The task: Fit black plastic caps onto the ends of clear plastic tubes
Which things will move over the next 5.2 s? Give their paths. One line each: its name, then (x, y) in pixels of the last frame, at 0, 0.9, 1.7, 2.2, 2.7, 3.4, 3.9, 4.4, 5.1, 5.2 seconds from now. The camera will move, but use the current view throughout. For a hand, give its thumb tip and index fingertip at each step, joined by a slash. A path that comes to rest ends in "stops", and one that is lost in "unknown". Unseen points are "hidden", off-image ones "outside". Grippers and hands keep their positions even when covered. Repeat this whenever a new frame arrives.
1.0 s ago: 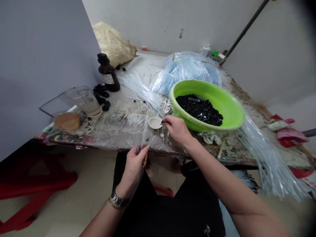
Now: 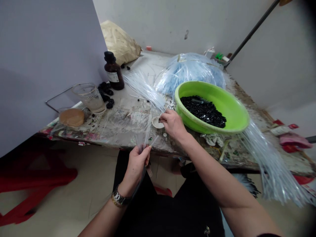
small bundle of clear plastic tubes: (142, 157) (150, 158) (156, 162) (157, 163) (157, 164) (159, 164) (160, 164) (160, 164) (161, 166) (161, 166)
small bunch of black plastic caps: (160, 121) (175, 131) (181, 146) (183, 149) (182, 151) (183, 155) (182, 157) (183, 153) (182, 159) (182, 159)
left hand: (152, 147)/(148, 154) (161, 151)/(159, 153) (169, 159)/(169, 158) (169, 160)/(169, 160) (169, 161)/(170, 162) (172, 162)/(171, 165) (172, 162)/(173, 164) (172, 161)/(172, 162) (175, 164)/(173, 165) (175, 163)/(172, 165)
right hand: (161, 120)/(160, 122) (175, 133)/(177, 135) (182, 148)/(183, 151) (183, 152)/(185, 155) (183, 154)/(185, 157) (186, 157)/(187, 162) (183, 159)/(185, 165) (186, 156)/(183, 157) (183, 161)/(185, 166) (182, 162)/(184, 167)

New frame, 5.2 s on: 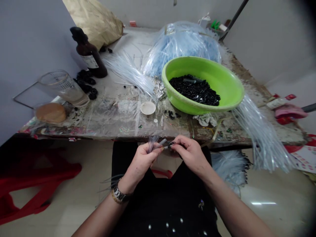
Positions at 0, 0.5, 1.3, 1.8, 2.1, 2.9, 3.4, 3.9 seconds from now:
right hand: (172, 146)/(173, 150) (174, 142)/(171, 142) (173, 148)/(172, 153) (173, 149)/(173, 154) (174, 147)/(171, 143) (170, 143)/(170, 145) (178, 119)/(175, 117) (176, 118)/(174, 119)

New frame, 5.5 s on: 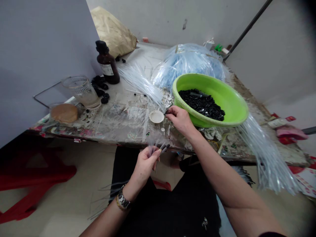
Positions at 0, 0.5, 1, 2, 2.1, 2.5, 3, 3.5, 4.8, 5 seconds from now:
small bundle of clear plastic tubes: (150, 155) (150, 156) (149, 156) (148, 156) (148, 156) (148, 156) (152, 158) (154, 159) (156, 162) (156, 161)
small bunch of black plastic caps: (167, 113) (163, 114) (160, 115) (159, 111) (160, 115) (167, 134) (174, 142) (175, 144) (178, 151) (178, 151)
left hand: (160, 150)/(159, 155) (160, 150)/(159, 154) (160, 150)/(158, 155) (157, 149)/(156, 154) (157, 148)/(156, 153) (158, 150)/(157, 153) (162, 153)/(161, 156) (165, 155)/(163, 158) (168, 159)/(166, 165) (167, 157)/(166, 161)
right hand: (167, 116)/(167, 116) (165, 114)/(162, 116) (163, 113)/(161, 116) (161, 111)/(159, 114) (162, 114)/(160, 118) (169, 135)/(170, 138) (176, 143)/(177, 147) (177, 145)/(179, 149) (180, 154)/(183, 158) (179, 154)/(183, 157)

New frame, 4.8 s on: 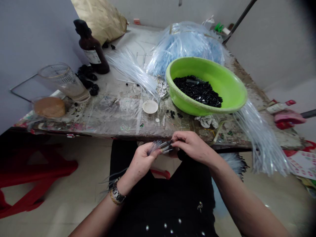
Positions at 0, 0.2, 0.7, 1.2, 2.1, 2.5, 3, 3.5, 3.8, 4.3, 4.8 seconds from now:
small bunch of black plastic caps: (171, 142) (172, 141) (173, 141) (172, 145) (174, 147) (171, 147) (171, 147) (171, 149) (171, 149) (170, 148) hidden
left hand: (161, 150)/(160, 156) (161, 148)/(160, 152) (163, 149)/(163, 151) (165, 151)/(164, 156) (166, 150)/(165, 153) (166, 149)/(164, 153) (165, 149)/(163, 152) (166, 151)/(164, 154) (166, 150)/(165, 154) (165, 150)/(164, 153) (164, 145)/(164, 144)
right hand: (173, 144)/(176, 148) (173, 144)/(176, 147) (173, 144)/(176, 148) (173, 148)/(176, 152) (174, 150)/(177, 154) (174, 150)/(175, 154) (173, 150)/(170, 149) (174, 150)/(172, 153) (173, 151)/(172, 156) (171, 150)/(172, 156) (165, 160)/(167, 137)

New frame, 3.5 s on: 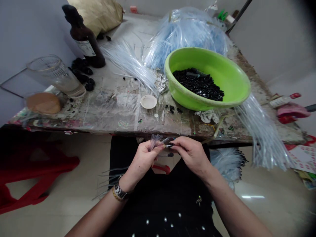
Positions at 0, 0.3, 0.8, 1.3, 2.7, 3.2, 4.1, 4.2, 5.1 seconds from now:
small bundle of clear plastic tubes: (151, 149) (151, 149) (151, 149) (150, 147) (148, 146) (143, 145) (141, 143) (140, 143) (133, 142)
small bunch of black plastic caps: hidden hidden hidden hidden hidden (184, 113) (179, 116) (177, 117) (155, 101)
left hand: (164, 146)/(163, 150) (164, 146)/(164, 150) (164, 145)/(163, 149) (163, 141)/(163, 140) (162, 148)/(160, 147) (156, 142)/(155, 144) (153, 139)/(152, 142) (152, 138)/(151, 141) (145, 135)/(145, 138)
right hand: (173, 146)/(171, 149) (172, 147)/(171, 151) (170, 146)/(170, 152) (163, 156)/(166, 133) (170, 144)/(169, 146) (185, 115)/(183, 112) (180, 119)/(177, 119) (178, 119)/(175, 121) (158, 102)/(156, 105)

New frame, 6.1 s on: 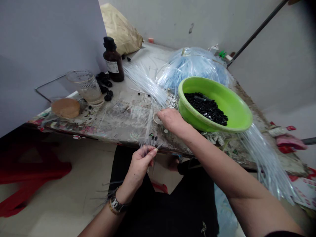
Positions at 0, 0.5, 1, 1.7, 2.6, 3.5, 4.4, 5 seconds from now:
small bundle of clear plastic tubes: (145, 155) (145, 155) (143, 155) (145, 156) (151, 158) (155, 160) (156, 162) (157, 162)
small bunch of black plastic caps: hidden hidden (162, 113) (175, 140) (177, 148) (177, 152) (177, 156) (179, 155)
left hand: (157, 150)/(156, 154) (157, 150)/(156, 153) (155, 148)/(154, 151) (158, 151)/(158, 151) (163, 154)/(164, 156) (168, 158)/(167, 159) (169, 161)/(165, 165) (171, 159)/(167, 164)
right hand: (162, 118)/(161, 119) (163, 117)/(162, 119) (165, 114)/(161, 116) (175, 142)/(176, 145) (180, 150)/(181, 155) (180, 155)/(181, 161) (181, 158)/(183, 165) (181, 157)/(182, 162)

